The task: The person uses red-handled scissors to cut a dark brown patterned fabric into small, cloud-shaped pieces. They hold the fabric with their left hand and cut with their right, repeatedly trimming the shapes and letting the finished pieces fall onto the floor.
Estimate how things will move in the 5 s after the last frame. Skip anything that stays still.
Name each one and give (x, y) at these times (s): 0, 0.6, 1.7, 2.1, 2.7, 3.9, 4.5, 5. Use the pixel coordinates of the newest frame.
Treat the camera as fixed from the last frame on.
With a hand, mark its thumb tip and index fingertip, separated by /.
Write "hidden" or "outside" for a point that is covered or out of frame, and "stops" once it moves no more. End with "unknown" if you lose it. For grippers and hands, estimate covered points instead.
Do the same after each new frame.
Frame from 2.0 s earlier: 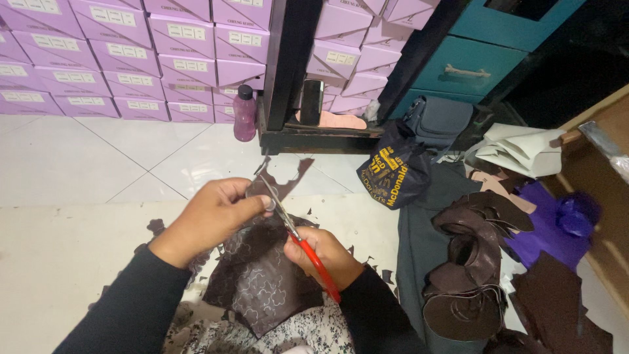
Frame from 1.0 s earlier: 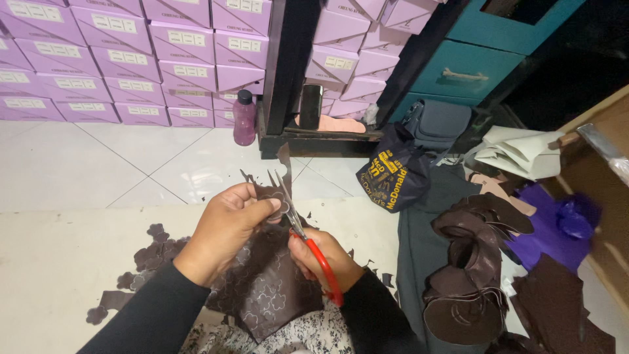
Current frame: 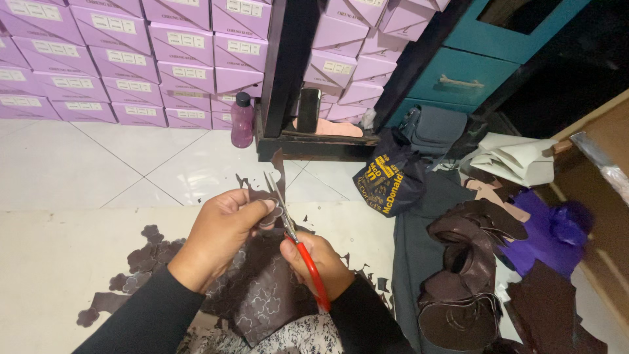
small dark brown fabric piece: (267, 205) (266, 201) (257, 201) (257, 200) (258, 194) (263, 190) (260, 196) (256, 196)
left hand: (268, 203)/(274, 207) (269, 199)/(274, 203) (264, 206)/(268, 209) (263, 205)/(269, 207) (265, 202)/(271, 202) (265, 194)/(270, 195) (260, 200)/(260, 209) (257, 200)/(257, 207)

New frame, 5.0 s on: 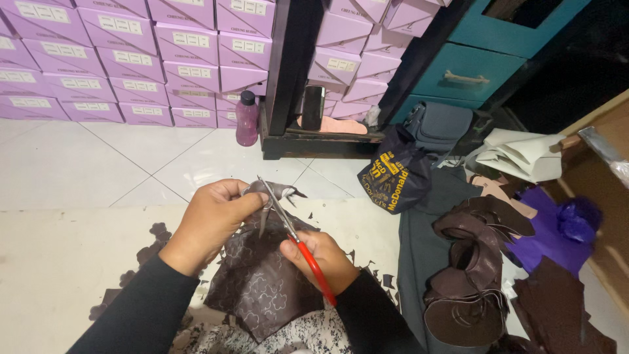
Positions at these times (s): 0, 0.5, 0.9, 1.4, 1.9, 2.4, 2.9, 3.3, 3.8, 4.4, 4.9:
small dark brown fabric piece: (262, 194) (267, 200) (268, 200) (275, 198) (273, 196) (268, 201) (265, 200) (262, 203) (256, 187) (269, 188) (271, 188)
left hand: (263, 197)/(263, 204) (270, 204)/(273, 208) (271, 202)/(271, 200) (277, 201)/(274, 202) (273, 200)/(270, 199) (269, 200)/(271, 201) (268, 198)/(270, 201) (267, 203)/(270, 205) (264, 197)/(266, 195) (270, 196)/(266, 211) (273, 196)/(273, 210)
right hand: (284, 243)/(296, 260) (287, 242)/(293, 260) (285, 244)/(289, 257) (292, 234)/(293, 254) (289, 235)/(297, 257) (286, 240)/(293, 258) (283, 239)/(293, 257) (284, 239)/(292, 258) (291, 231)/(292, 250) (282, 238)/(285, 254) (284, 234)/(289, 257)

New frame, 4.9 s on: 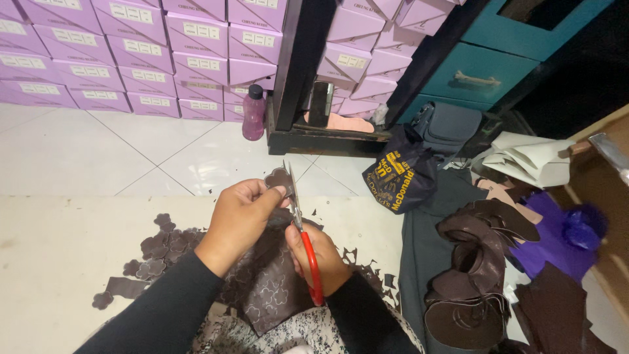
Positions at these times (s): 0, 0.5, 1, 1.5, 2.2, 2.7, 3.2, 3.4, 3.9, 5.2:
red-handled scissors: (301, 228) (301, 229) (302, 221) (298, 220) (296, 230) (295, 231) (297, 231) (302, 235) (303, 235) (319, 210)
small dark brown fabric piece: (279, 182) (277, 180) (279, 176) (273, 173) (264, 177) (265, 179) (264, 186) (270, 194) (269, 195) (235, 193)
left hand: (280, 190)/(280, 205) (278, 188)/(273, 204) (281, 182)/(278, 198) (278, 182)/(280, 194) (269, 185)/(265, 201) (269, 189)/(266, 202) (267, 192)/(264, 186) (277, 200)/(275, 193) (273, 198)/(269, 197) (240, 189)/(245, 190)
right hand: (290, 228)/(294, 252) (290, 232)/(291, 250) (291, 222)/(294, 242) (287, 227)/(287, 241) (283, 236)/(294, 252) (281, 239)/(291, 252) (288, 239)/(294, 255) (292, 239)/(292, 256) (293, 240)/(296, 257) (309, 212)/(309, 238)

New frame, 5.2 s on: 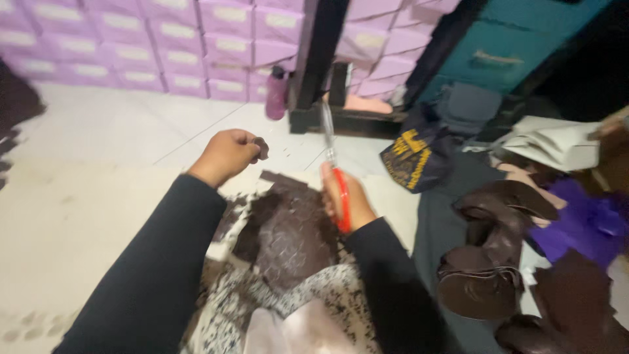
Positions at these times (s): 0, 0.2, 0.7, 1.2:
red-handled scissors: (334, 165) (343, 161) (358, 163) (356, 167)
small dark brown fabric piece: (260, 148) (210, 176) hidden hidden
left hand: (264, 144)/(269, 147) (223, 169)/(203, 162) (253, 174)/(247, 157) (276, 208)/(265, 206)
right hand: (325, 166)/(325, 191) (337, 164)/(336, 189) (335, 168)/(340, 184) (335, 175)/(346, 188)

